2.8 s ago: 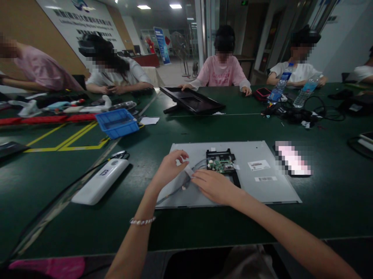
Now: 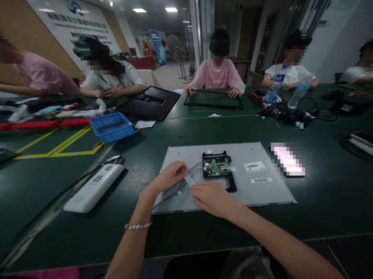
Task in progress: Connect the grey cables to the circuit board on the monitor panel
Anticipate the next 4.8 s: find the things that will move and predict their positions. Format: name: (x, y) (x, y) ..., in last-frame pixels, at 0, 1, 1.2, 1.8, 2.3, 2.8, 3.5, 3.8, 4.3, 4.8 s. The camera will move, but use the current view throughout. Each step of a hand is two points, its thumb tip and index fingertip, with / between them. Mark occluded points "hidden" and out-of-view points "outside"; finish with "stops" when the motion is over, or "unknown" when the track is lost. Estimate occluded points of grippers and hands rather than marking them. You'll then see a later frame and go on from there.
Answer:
long white tape strip: (189, 180) (190, 180) (189, 180) (189, 181) (183, 174) stops
short white tape strip: (232, 169) (233, 166) (232, 167) (241, 165) (240, 163) stops
grey cable bundle: (177, 190) (177, 190) (177, 190) (177, 190) (169, 196) (169, 196) (189, 181) (189, 180) (176, 191) (176, 191)
left hand: (186, 174)/(187, 172) (187, 167)/(188, 168) (186, 167)/(187, 168) (191, 162)/(194, 159) (210, 153)/(210, 156) (208, 156)/(210, 157) (208, 155)/(213, 148) (210, 154)/(213, 146) (218, 147)/(221, 141) (236, 153)/(234, 155)
right hand: (194, 199)/(192, 198) (234, 168)/(232, 164) (234, 170)/(231, 168) (243, 161)/(243, 163) (241, 162)/(239, 160) (241, 164)/(239, 160) stops

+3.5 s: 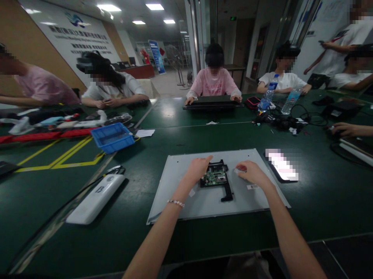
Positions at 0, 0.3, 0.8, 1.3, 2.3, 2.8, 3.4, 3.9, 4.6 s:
long white tape strip: (184, 183) (184, 183) (184, 183) (184, 183) (187, 183) (182, 174) stops
short white tape strip: (237, 171) (237, 171) (237, 171) (236, 169) (232, 160) (231, 160) hidden hidden hidden
grey cable bundle: (189, 191) (189, 191) (178, 202) stops
left hand: (207, 163)/(211, 157) (208, 162)/(211, 155) (216, 156)/(219, 150) (233, 161)/(232, 163) (183, 176)/(187, 174) (185, 171)/(190, 165) (211, 186)/(204, 157) stops
right hand: (240, 174)/(236, 169) (240, 174)/(236, 169) (240, 173)/(236, 168) (240, 173)/(236, 169) (234, 164)/(232, 161) (235, 162)/(235, 164) (223, 158)/(221, 158) (212, 162)/(212, 165) (211, 163)/(209, 165)

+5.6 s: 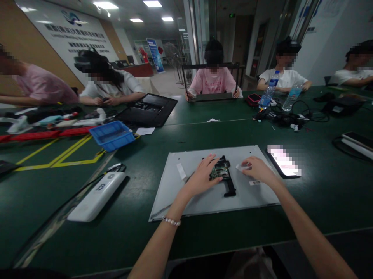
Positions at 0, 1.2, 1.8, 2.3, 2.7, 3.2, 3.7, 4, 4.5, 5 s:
long white tape strip: (181, 171) (181, 171) (181, 171) (181, 171) (181, 171) (181, 171) (183, 171) (184, 174) (192, 184) (188, 181)
short white tape strip: (240, 167) (239, 170) (233, 173) (232, 172) (232, 172) (233, 172) stops
left hand: (221, 179)/(221, 159) (223, 179)/(227, 166) (228, 183)/(233, 173) (230, 184)/(234, 177) (230, 185)/(234, 175) (207, 162)/(209, 154) (181, 169)/(183, 162) (179, 165)/(181, 166) (186, 175)/(188, 175) (192, 188)/(194, 184)
right hand: (244, 170)/(242, 166) (241, 169)/(237, 168) (235, 172)/(232, 171) (235, 172)/(231, 171) (235, 173)/(232, 170) (237, 172)/(233, 170) (239, 171)/(234, 171) (241, 170)/(235, 169) (231, 174)/(222, 168) (201, 204)/(197, 197)

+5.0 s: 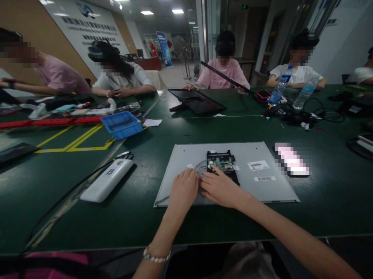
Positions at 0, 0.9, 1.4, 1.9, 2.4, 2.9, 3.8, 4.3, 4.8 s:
long white tape strip: (192, 170) (196, 175) (194, 173) (194, 172) (196, 173) (192, 166) (185, 165) stops
short white tape strip: (236, 167) (236, 167) (236, 167) (236, 165) (239, 163) (247, 160) (247, 160) (245, 161) (241, 162)
left hand: (195, 178)/(197, 175) (195, 178)/(195, 168) (194, 178)/(193, 169) (195, 178)/(193, 168) (199, 177)/(199, 164) (196, 180)/(202, 175) (191, 176)/(195, 173) (196, 175)/(200, 170) (227, 162)/(233, 160)
right hand: (203, 193)/(200, 187) (207, 206)/(203, 188) (244, 160)/(238, 158) (238, 169)/(233, 163) (244, 162)/(241, 162) (251, 160)/(248, 157) (249, 162)/(243, 159) (248, 161)/(245, 160) (245, 162)/(241, 162)

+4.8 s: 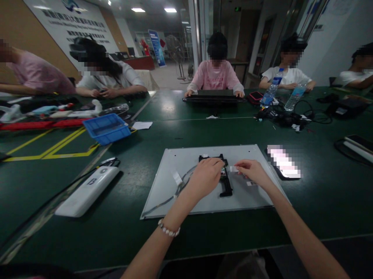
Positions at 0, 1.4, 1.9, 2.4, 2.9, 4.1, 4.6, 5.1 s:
left hand: (220, 170)/(226, 167) (224, 174)/(228, 166) (224, 175)/(230, 171) (225, 176)/(229, 173) stops
right hand: (238, 168)/(234, 167) (234, 169)/(231, 169) (232, 170)/(229, 170) stops

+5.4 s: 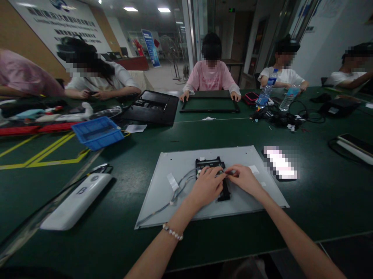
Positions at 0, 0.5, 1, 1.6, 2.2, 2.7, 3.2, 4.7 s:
short white tape strip: (226, 176) (227, 175) (227, 175) (228, 175) (227, 176) (228, 176) (228, 176) (236, 171)
left hand: (221, 182)/(227, 177) (221, 182)/(227, 177) (222, 183)/(228, 177) (197, 173)/(201, 166) (175, 190)/(176, 186) (188, 195)/(188, 192) (182, 194)/(182, 193) (199, 171)/(201, 165)
right hand: (230, 176)/(226, 174) (229, 177)/(226, 174) (230, 177)/(225, 174) (232, 175)/(227, 172) (233, 175)/(229, 173) (233, 175)/(229, 175) (232, 177)/(229, 173) (240, 169)/(236, 167)

